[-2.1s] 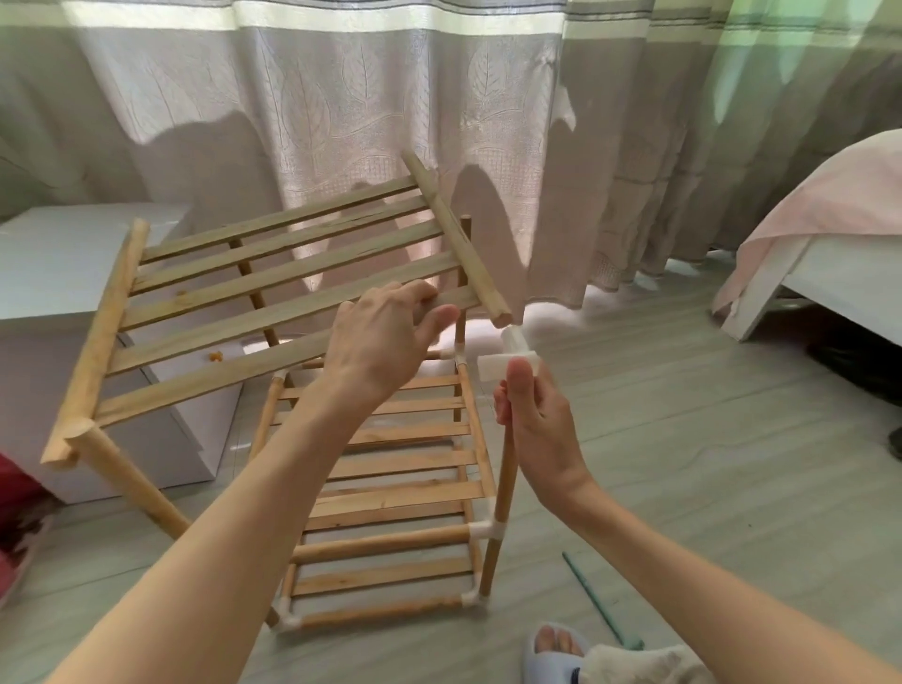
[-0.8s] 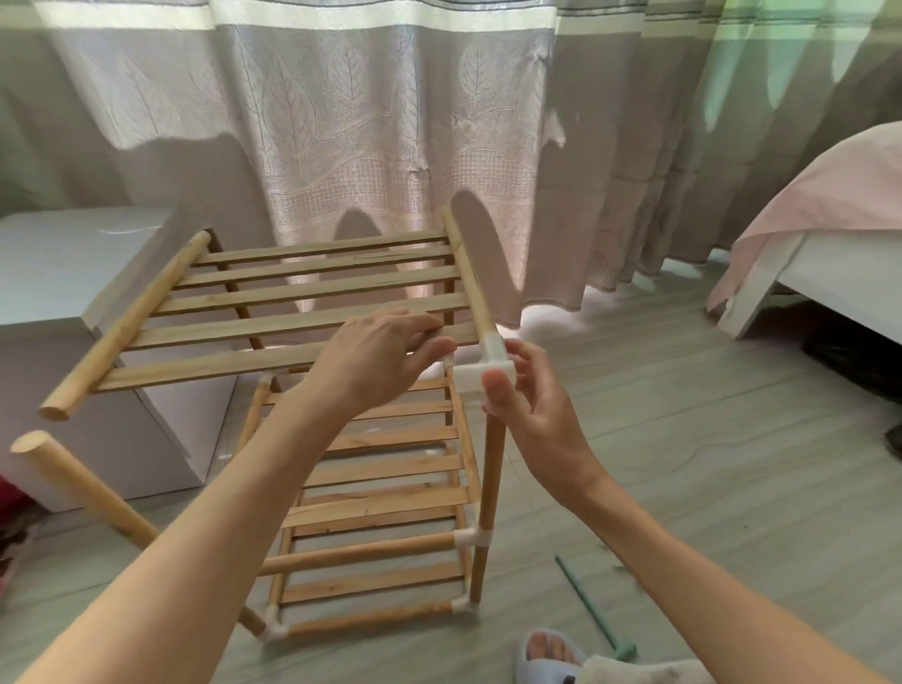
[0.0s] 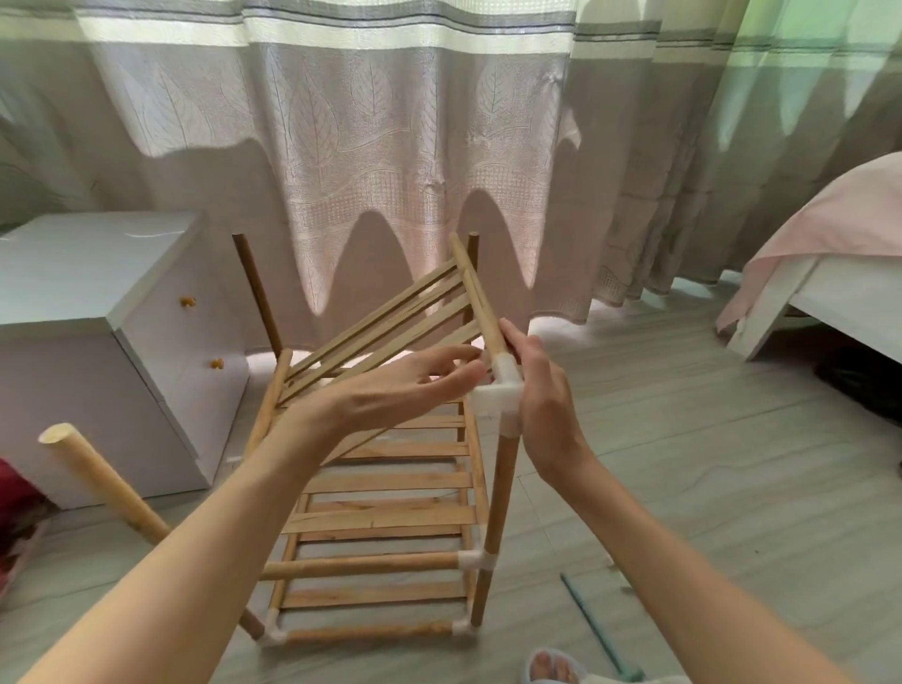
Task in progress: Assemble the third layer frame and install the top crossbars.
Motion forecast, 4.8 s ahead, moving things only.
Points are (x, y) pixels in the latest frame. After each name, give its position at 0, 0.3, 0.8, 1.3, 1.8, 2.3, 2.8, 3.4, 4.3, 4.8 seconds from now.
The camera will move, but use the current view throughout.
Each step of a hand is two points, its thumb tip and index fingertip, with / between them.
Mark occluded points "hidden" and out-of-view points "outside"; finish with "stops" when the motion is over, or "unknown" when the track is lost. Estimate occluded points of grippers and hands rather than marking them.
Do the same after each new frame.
slatted wooden shelf panel: (388, 346) (390, 355) (351, 362) (386, 366) (404, 369) (434, 356) (417, 384) (417, 384) (406, 397) (433, 364)
wooden rack frame: (378, 501) (378, 501) (378, 501) (378, 501) (378, 501) (378, 501) (378, 501) (364, 490) (378, 479) (398, 484)
white plastic corner connector: (502, 392) (508, 390) (510, 389) (510, 385) (503, 392) (494, 389) (502, 377) (502, 377) (427, 399) (239, 395)
left hand: (491, 369)/(504, 352) (501, 394)/(504, 349) (513, 388)/(497, 355) (494, 380)/(514, 343) (482, 328)/(503, 342) (518, 335)/(531, 331) (453, 430)/(446, 409) (446, 608)/(437, 549) (425, 604)/(394, 573) (290, 593)/(273, 577)
right hand: (521, 332)/(491, 315) (524, 336)/(490, 317) (524, 338)/(483, 325) (529, 334)/(488, 326) (515, 367)/(500, 342) (507, 395)/(515, 336) (516, 480)/(490, 464) (487, 558)/(477, 554) (459, 568)/(436, 533) (382, 580)/(375, 566)

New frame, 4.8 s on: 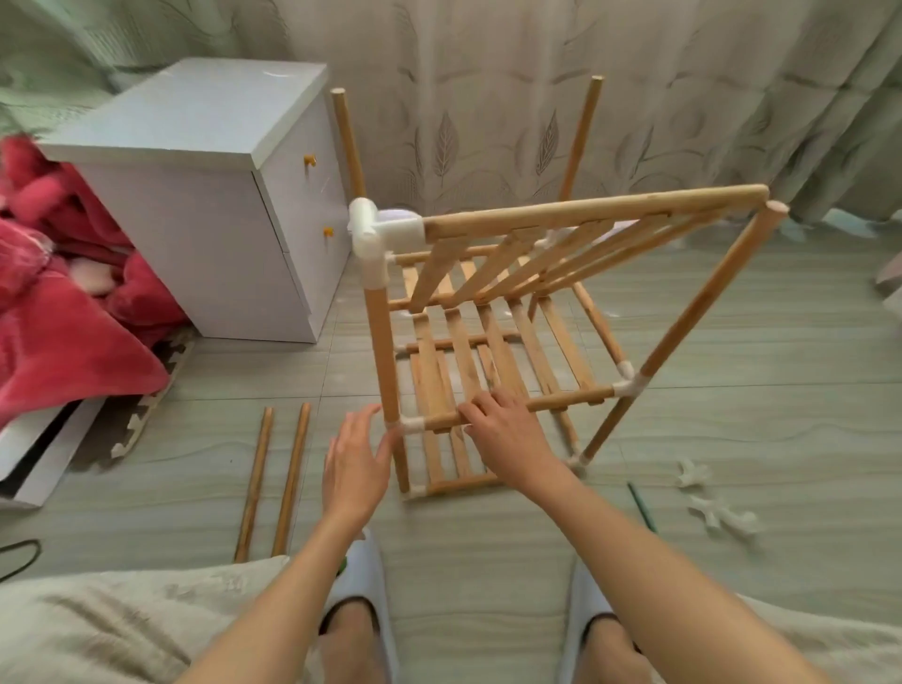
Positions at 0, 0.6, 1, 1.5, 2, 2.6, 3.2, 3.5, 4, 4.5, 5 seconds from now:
slatted wooden shelf panel: (543, 254) (519, 256) (490, 239) (435, 249) stops
wooden rack frame: (486, 367) (485, 358) (483, 334) (481, 350) stops
white plastic corner connector: (375, 233) (324, 212) (313, 161) hidden hidden hidden hidden hidden (339, 122) stops
white plastic corner connector: (706, 511) (706, 511) (706, 511) (706, 511) (706, 511) (706, 511) (674, 494) (717, 451) (846, 248) (811, 134) (750, 170)
left hand: (397, 422)/(380, 410) (451, 453)/(461, 396) (432, 402)/(435, 351) (608, 499)/(621, 457) (601, 540)/(615, 509) (597, 541)/(599, 524) (614, 525)/(621, 502) (696, 469)/(699, 428) (819, 272)/(812, 238) (775, 183)/(790, 104) (705, 196)/(718, 152)
right hand: (473, 435)/(469, 421) (547, 420)/(553, 414) (502, 397)/(508, 371) (748, 468)/(741, 433) (742, 508)/(746, 487) (706, 501)/(708, 471) (690, 494)/(687, 503) (735, 442)/(729, 448) (889, 203)/(867, 219) (844, 98)/(824, 94) (794, 139)/(744, 166)

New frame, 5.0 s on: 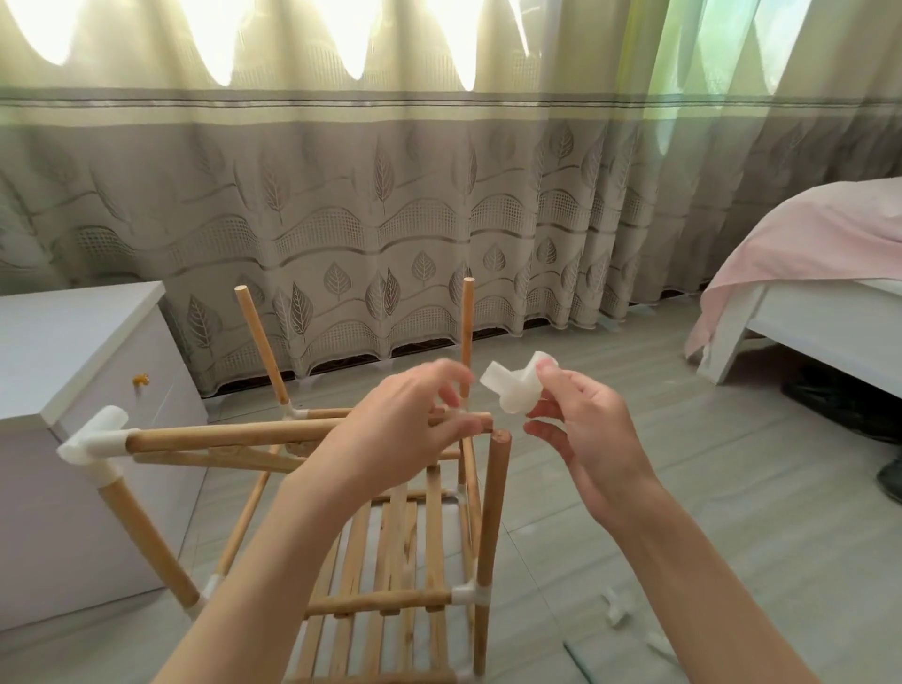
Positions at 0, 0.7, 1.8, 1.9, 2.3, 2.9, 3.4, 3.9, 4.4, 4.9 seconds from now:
slatted wooden shelf panel: (289, 451) (289, 451) (284, 446) (283, 447) (280, 438) (281, 429) (277, 429) (272, 434) (276, 440) (272, 444)
white plastic corner connector: (517, 385) (524, 383) (503, 413) (500, 414) (491, 403) (473, 407) (465, 419) (464, 426) (463, 449) (463, 443)
left hand: (488, 416)/(489, 372) (495, 380)/(500, 356) (462, 413)/(471, 382) (482, 417)/(479, 357) (470, 392)/(470, 371) (445, 396)/(448, 384) (437, 398)/(448, 390) (448, 413)/(452, 401) (445, 440)/(455, 397) (412, 418)/(421, 418)
right hand: (538, 357)/(514, 377) (530, 379)/(529, 340) (499, 411)/(511, 370) (495, 413)/(506, 369) (498, 406)/(501, 358) (475, 420)/(484, 374) (463, 458)/(481, 372) (467, 422)/(475, 366) (463, 447)/(466, 411) (466, 443)/(477, 395)

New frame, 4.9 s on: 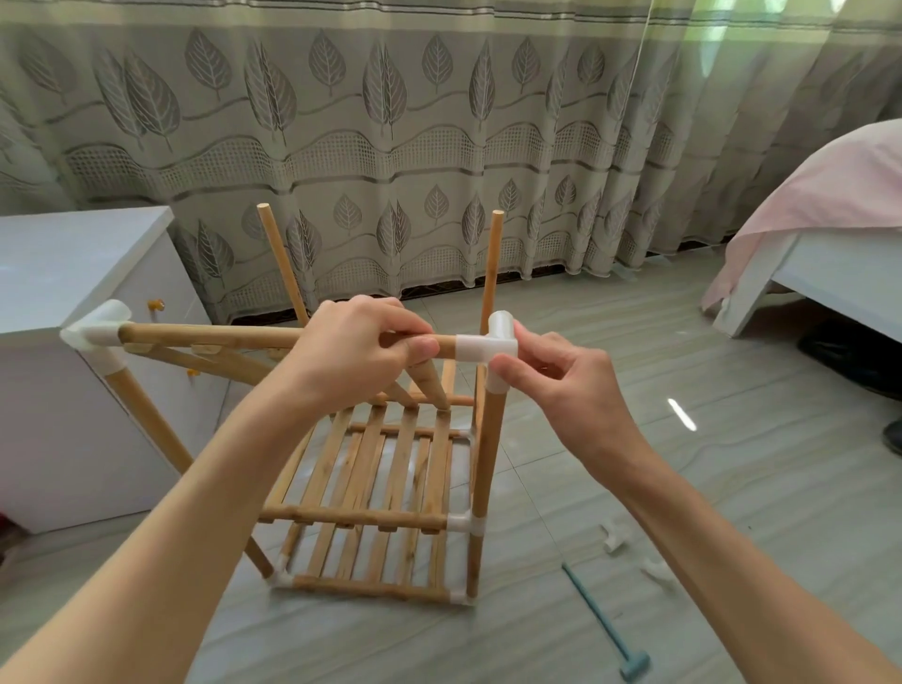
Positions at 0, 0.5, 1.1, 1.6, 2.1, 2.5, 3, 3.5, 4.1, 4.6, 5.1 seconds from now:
slatted wooden shelf panel: (289, 367) (273, 363) (253, 383) (270, 399) (241, 359) (261, 347) (264, 364) stops
wooden rack frame: (378, 472) (360, 471) (353, 497) (353, 466) (322, 460) (352, 445) (344, 453) stops
white plastic corner connector: (97, 333) (66, 322) (61, 301) (104, 245) (176, 216) (210, 206) hidden hidden (174, 211) stops
white plastic corner connector: (493, 346) (457, 359) (377, 397) (199, 402) (120, 363) (113, 343) (122, 353) (122, 353) (122, 353) (125, 347) (137, 363)
round wooden rod: hidden hidden hidden outside outside outside outside outside outside (272, 323) (332, 394)
left hand: (435, 332)/(443, 334) (410, 334)/(419, 346) (402, 419)/(381, 376) (197, 405)/(205, 373) (72, 363)/(83, 322) (103, 455)/(63, 374) outside outside (62, 565)/(60, 524) (104, 353)/(80, 309) (70, 335)/(93, 310)
right hand: (490, 358)/(501, 314) (467, 371)/(474, 327) (440, 468)/(428, 445) (385, 513)/(374, 503) (342, 546)/(329, 531) (339, 541)/(321, 516) (287, 544)/(276, 493) (291, 548)/(280, 496) (131, 481)/(119, 493) (303, 337)/(287, 324) (294, 387)/(296, 365)

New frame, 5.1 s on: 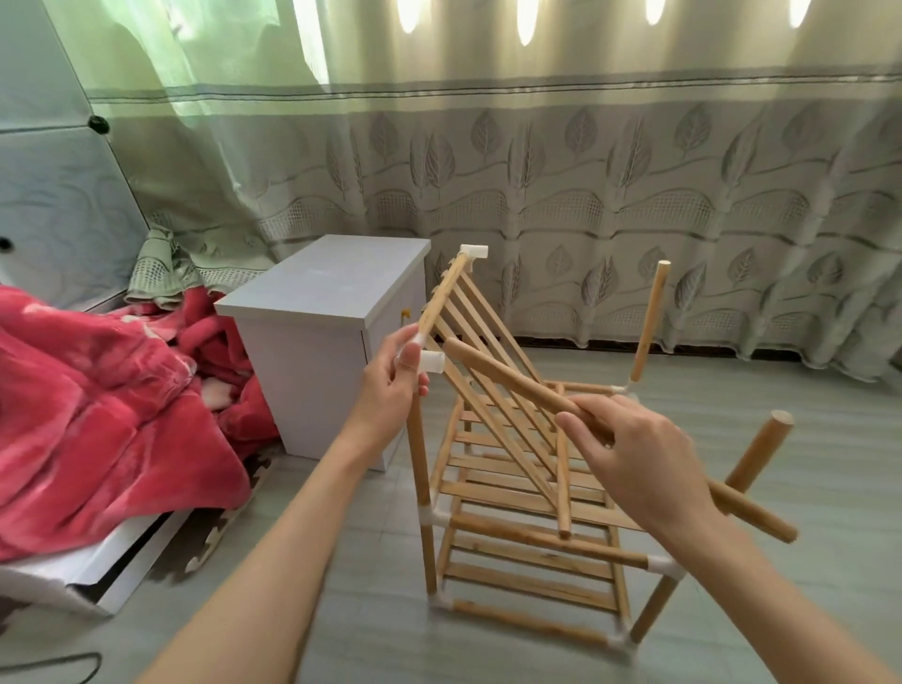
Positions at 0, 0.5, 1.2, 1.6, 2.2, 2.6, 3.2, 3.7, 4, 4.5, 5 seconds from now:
slatted wooden shelf panel: (496, 381) (496, 381) (496, 381) (496, 381) (496, 381) (493, 379) (488, 362) (481, 343) (480, 341) (487, 344) (557, 350)
wooden rack frame: (536, 487) (536, 487) (536, 487) (536, 487) (536, 487) (529, 487) (522, 492) (507, 472) (503, 466) (510, 472) (540, 478)
white plastic corner connector: (472, 252) (472, 252) (472, 252) (472, 252) (472, 252) (500, 251) (516, 251) (538, 245) (537, 244) (557, 248) (669, 268)
white plastic corner connector: (424, 361) (424, 364) (415, 365) (405, 358) (411, 347) (380, 330) (368, 315) (367, 276) (366, 275) (384, 269) (471, 253)
round wooden rod: (613, 437) (614, 430) (587, 377) (583, 381) (583, 378) (536, 380) (487, 369) (403, 337) (400, 331) (405, 329) (433, 303)
left hand: (417, 337)/(423, 320) (414, 341)/(424, 328) (412, 340)/(414, 322) (433, 351)/(426, 337) (463, 388)/(450, 328) (475, 372)/(420, 325) (496, 423)/(512, 350) (441, 408)/(465, 412) (464, 473)/(462, 452) (444, 455)/(448, 445) (423, 437)/(398, 395)
right hand: (556, 417)/(551, 398) (559, 418)/(557, 403) (513, 378)/(534, 383) (510, 378)/(525, 376) (686, 401)/(716, 368) (650, 466)/(657, 417) (578, 518)/(578, 508) (447, 475)/(443, 463) (497, 534)/(500, 485) (515, 532)/(523, 518) (517, 532)/(512, 517)

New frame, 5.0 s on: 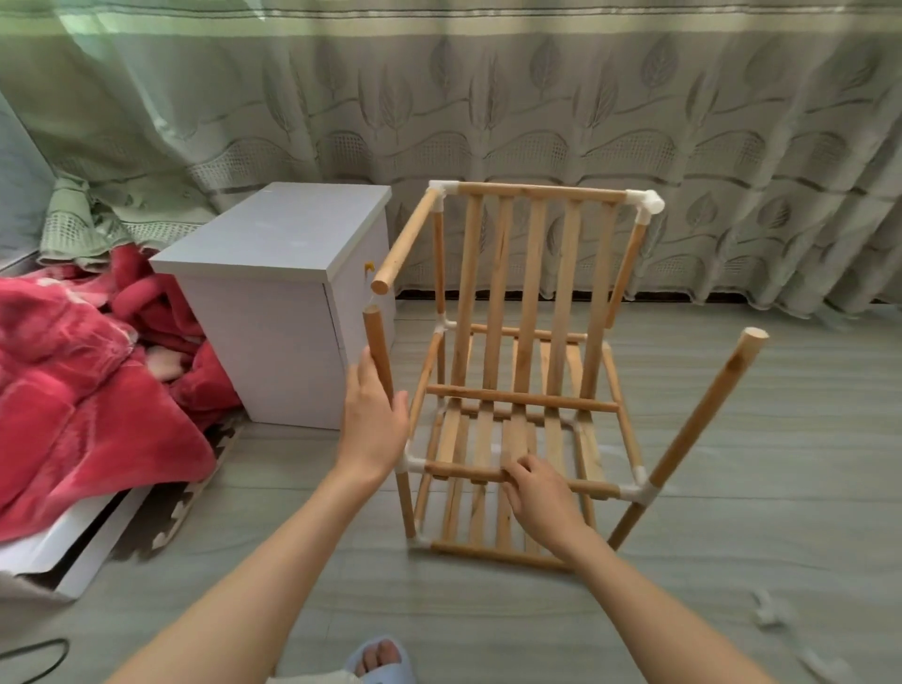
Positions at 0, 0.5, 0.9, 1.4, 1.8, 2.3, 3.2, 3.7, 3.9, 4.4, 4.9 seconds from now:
slatted wooden shelf panel: (533, 293) (538, 306) (538, 306) (538, 306) (538, 306) (538, 306) (538, 306) (543, 312) (542, 316) (552, 319) (564, 303)
wooden rack frame: (519, 423) (513, 425) (513, 425) (513, 425) (513, 425) (513, 425) (532, 454) (523, 456) (520, 454) (528, 455) (532, 470)
white plastic corner connector: (768, 609) (768, 609) (768, 609) (763, 622) (734, 580) (543, 487) (510, 486) (461, 464) (458, 464) (464, 462) (482, 429)
round wooden rod: (409, 237) (414, 269) stops
left hand: (404, 387)/(374, 344) (590, 544)/(582, 483) (615, 670)/(614, 614) (603, 654)/(603, 616) (634, 610)/(628, 594) (425, 394)/(432, 403) (426, 406)/(419, 411) (425, 410)/(417, 413) (427, 409)/(415, 412) (426, 411)/(414, 401) (442, 403)/(414, 291)
right hand: (502, 474)/(495, 461) (732, 558)/(715, 522) (822, 655)/(822, 629) (776, 628)/(782, 626) (738, 586)/(742, 576) (539, 457)/(546, 458) (507, 463)/(514, 470) (457, 440)/(467, 431) (453, 437)/(465, 439) (458, 430)/(473, 440) (476, 387)/(483, 417)

